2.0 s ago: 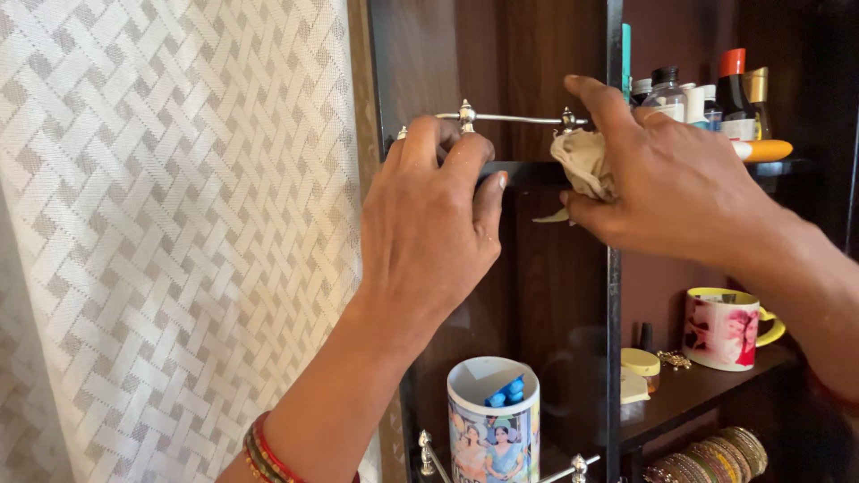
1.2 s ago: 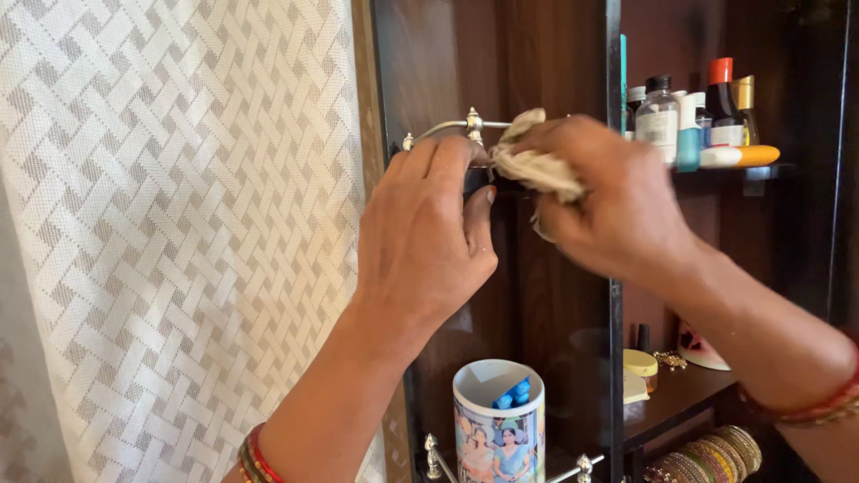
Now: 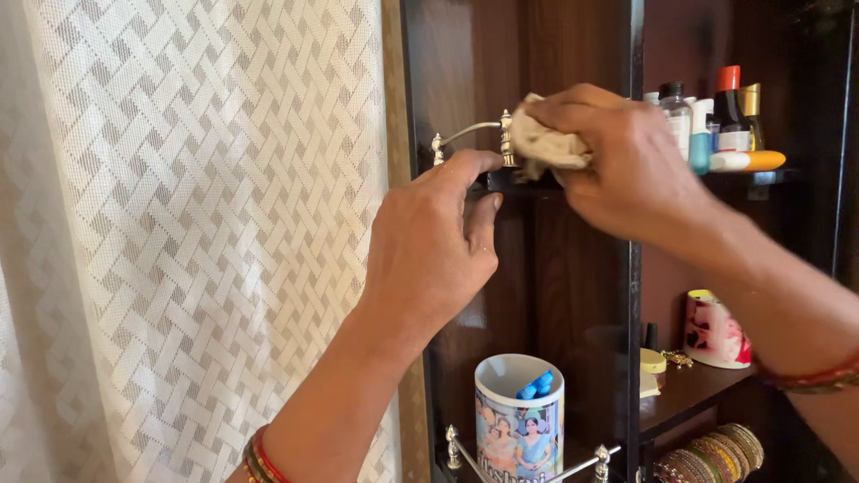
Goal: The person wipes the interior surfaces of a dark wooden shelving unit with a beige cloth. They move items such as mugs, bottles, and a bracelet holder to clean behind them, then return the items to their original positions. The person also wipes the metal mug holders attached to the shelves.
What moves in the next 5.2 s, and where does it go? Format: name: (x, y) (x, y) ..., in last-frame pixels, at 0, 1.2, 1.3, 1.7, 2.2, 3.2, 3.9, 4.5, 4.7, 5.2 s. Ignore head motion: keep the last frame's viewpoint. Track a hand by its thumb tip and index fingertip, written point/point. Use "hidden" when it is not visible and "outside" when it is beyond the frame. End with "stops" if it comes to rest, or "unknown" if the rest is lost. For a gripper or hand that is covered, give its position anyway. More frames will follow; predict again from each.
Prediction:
beige cloth: (545, 142) (445, 116) (403, 51) (382, 202) (390, 185) (541, 145) (523, 144) (565, 146) (524, 144) (530, 148)
left hand: (492, 203)/(493, 167) (369, 222)/(360, 185) (360, 226)/(350, 189) (344, 222)/(322, 176) (362, 231)/(345, 183) (435, 206)/(426, 172) (459, 198)/(444, 180) (459, 197)/(444, 176) (457, 199)/(443, 177) (452, 197)/(440, 173)
right hand: (566, 153)/(541, 115) (472, 115)/(483, 113) (420, 76)/(441, 69) (415, 196)/(418, 186) (451, 187)/(458, 180) (518, 127)/(526, 138) (520, 144)/(499, 147) (530, 131)/(541, 147) (505, 119)/(521, 137) (510, 144)/(502, 135)

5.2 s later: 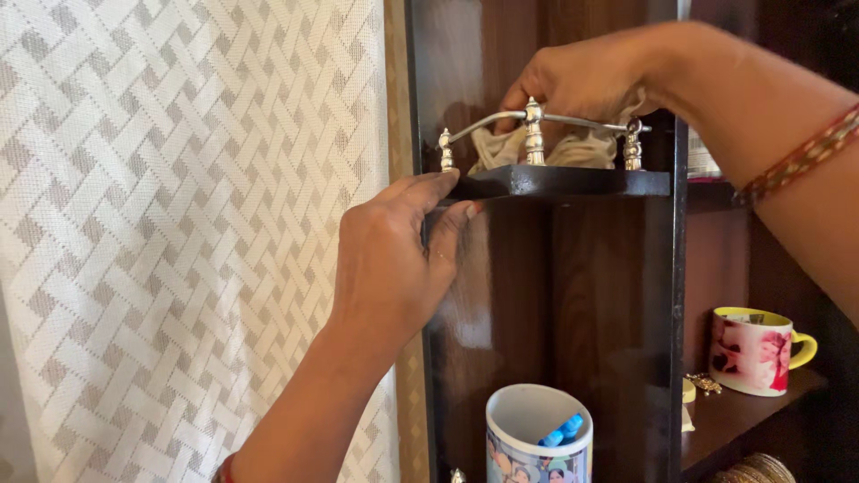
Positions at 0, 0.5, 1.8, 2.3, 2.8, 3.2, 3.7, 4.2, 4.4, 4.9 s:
beige cloth: (553, 148) hidden (537, 216) (494, 228) (510, 315) (599, 224) (672, 231) (651, 198) (679, 223) (558, 217)
left hand: (468, 202)/(453, 174) (473, 201)/(454, 174) (403, 233)/(449, 171) (402, 237)/(447, 169) (410, 246)/(451, 169) (409, 251)/(451, 171) (409, 242)/(451, 169) (407, 253)/(450, 172) (404, 246)/(450, 171) (415, 252)/(452, 172)

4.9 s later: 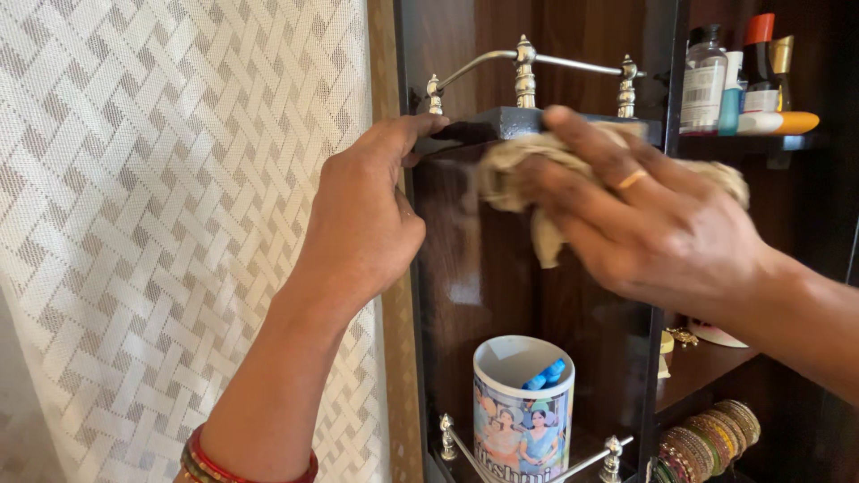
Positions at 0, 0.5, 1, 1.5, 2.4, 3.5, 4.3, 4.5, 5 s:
beige cloth: (544, 168) (510, 187) (431, 220) (528, 261) (611, 300) (604, 472) (611, 474) (645, 475) outside
white photo mug with blue pill strip: (523, 407) (523, 407) (523, 407) (523, 407) (523, 407) (529, 403) (530, 384) (548, 375) (703, 465)
left hand: (401, 204)/(437, 122) (394, 200)/(439, 122) (393, 200)/(438, 118) (390, 201)/(438, 124) (531, 375)/(458, 309) (591, 421)/(503, 365) (599, 399)/(515, 349) (633, 392)/(542, 330) outside/(680, 412)
right hand: (583, 211)/(558, 183) (548, 235)/(527, 206) (476, 249)/(446, 214) (574, 274)/(554, 244) (652, 337)/(614, 284) (574, 482)/(585, 391) (583, 465)/(586, 379) (609, 460)/(616, 361) outside

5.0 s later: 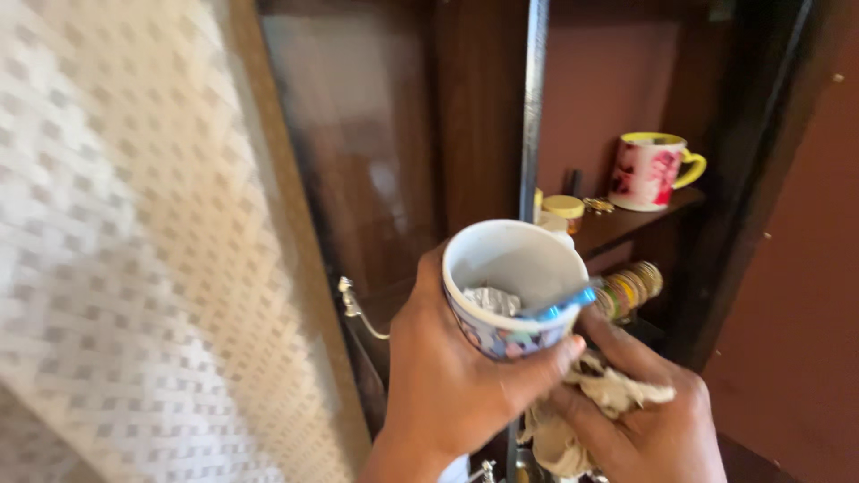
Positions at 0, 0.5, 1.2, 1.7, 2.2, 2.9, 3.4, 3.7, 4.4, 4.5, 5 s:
beige cloth: (591, 402) (711, 420) (691, 234) (665, 231) (663, 222) (684, 232) (714, 228) (622, 238) (430, 50) (434, 61) (411, 54)
white photo mug with blue pill strip: (514, 293) (648, 330) (665, 178) (647, 183) (636, 182) (648, 182) (619, 190) stops
left hand: (575, 341)/(496, 249) (706, 374)/(620, 293) (697, 193)/(647, 156) (676, 194)/(621, 159) (655, 193)/(607, 156) (663, 196)/(599, 145) (717, 220)/(679, 199) (606, 243)/(598, 228) (417, 243)/(338, 181) (415, 230)/(328, 165) (441, 267)/(350, 167)
right hand: (557, 392)/(584, 316) (661, 408)/(679, 349) (666, 221)/(678, 180) (646, 222)/(672, 240) (645, 215)/(658, 212) (669, 217)/(679, 188) (715, 203)/(700, 206) (635, 242)/(624, 203) (450, 101)/(423, 50) (446, 141)/(415, 67) (449, 99)/(435, 53)

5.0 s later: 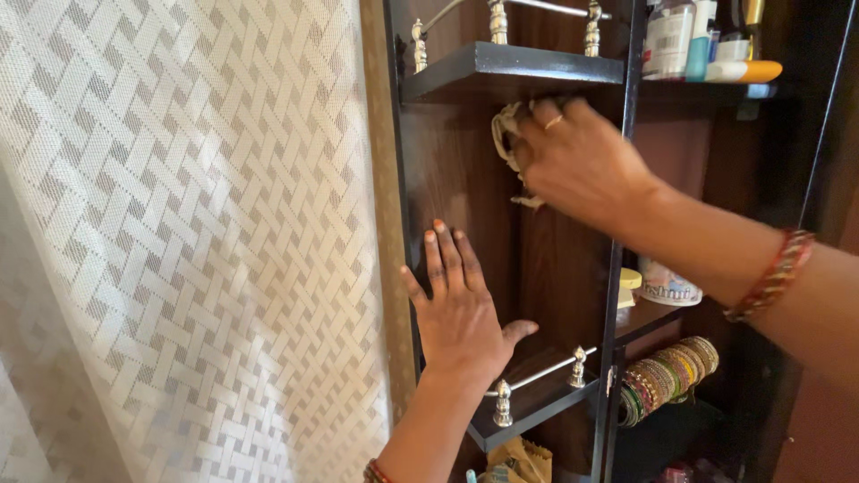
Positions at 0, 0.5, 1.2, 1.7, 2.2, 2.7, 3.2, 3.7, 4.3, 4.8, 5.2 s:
beige cloth: (511, 140) (636, 124) (457, 112) (496, 115) (524, 117) (382, 131) (436, 196) (474, 216) (504, 266) (516, 143) (522, 279)
left hand: (534, 326)/(451, 232) (530, 332)/(449, 238) (527, 335)/(450, 239) (528, 335)/(450, 239) (531, 333)/(450, 236) (520, 318)/(423, 238) (462, 304)/(389, 244) (493, 326)/(418, 262) (501, 322)/(446, 257) (515, 359)/(456, 285) (508, 363)/(450, 288)
right hand: (544, 176)/(532, 139) (593, 182)/(612, 134) (484, 161)/(480, 142) (527, 157)/(527, 140) (537, 162)/(535, 133) (427, 176)/(392, 134) (487, 249)/(439, 208) (512, 247)/(470, 195) (519, 305)/(515, 280) (529, 201)/(523, 145) (542, 316)/(531, 290)

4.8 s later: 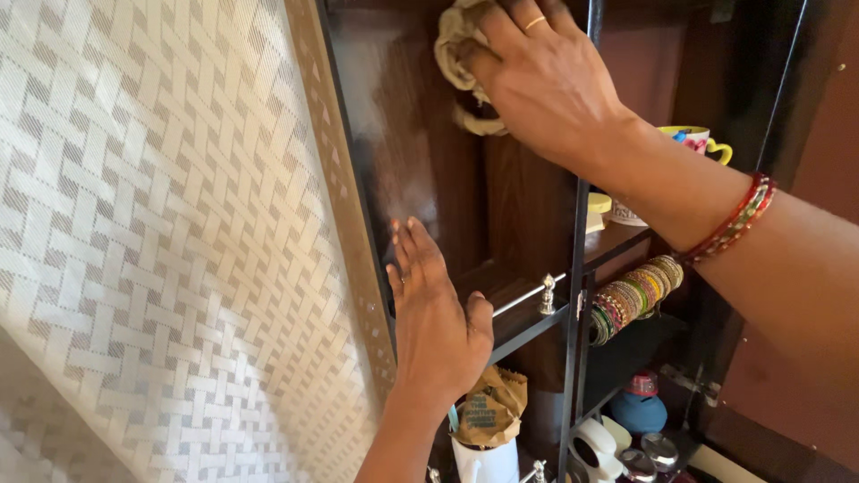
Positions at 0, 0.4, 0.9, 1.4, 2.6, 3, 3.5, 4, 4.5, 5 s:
beige cloth: (463, 56) (484, 212) (518, 78) (537, 62) (460, 262) (512, 297) (532, 321) (530, 295) (524, 314) (531, 347)
left hand: (474, 295)/(408, 224) (467, 300)/(401, 228) (468, 298)/(403, 228) (468, 299)/(403, 229) (472, 286)/(406, 228) (475, 285)/(408, 228) (476, 277)/(408, 227) (486, 283)/(470, 245) (481, 285)/(462, 238) (480, 285)/(469, 243)
right hand: (482, 125)/(471, 58) (505, 249)/(494, 224) (539, 158)/(526, 116) (577, 126)/(540, 96) (476, 291)/(470, 280) (488, 278)/(510, 284) (488, 285)/(481, 275) (510, 329)/(535, 313) (506, 344)/(527, 309) (542, 350)/(552, 324)

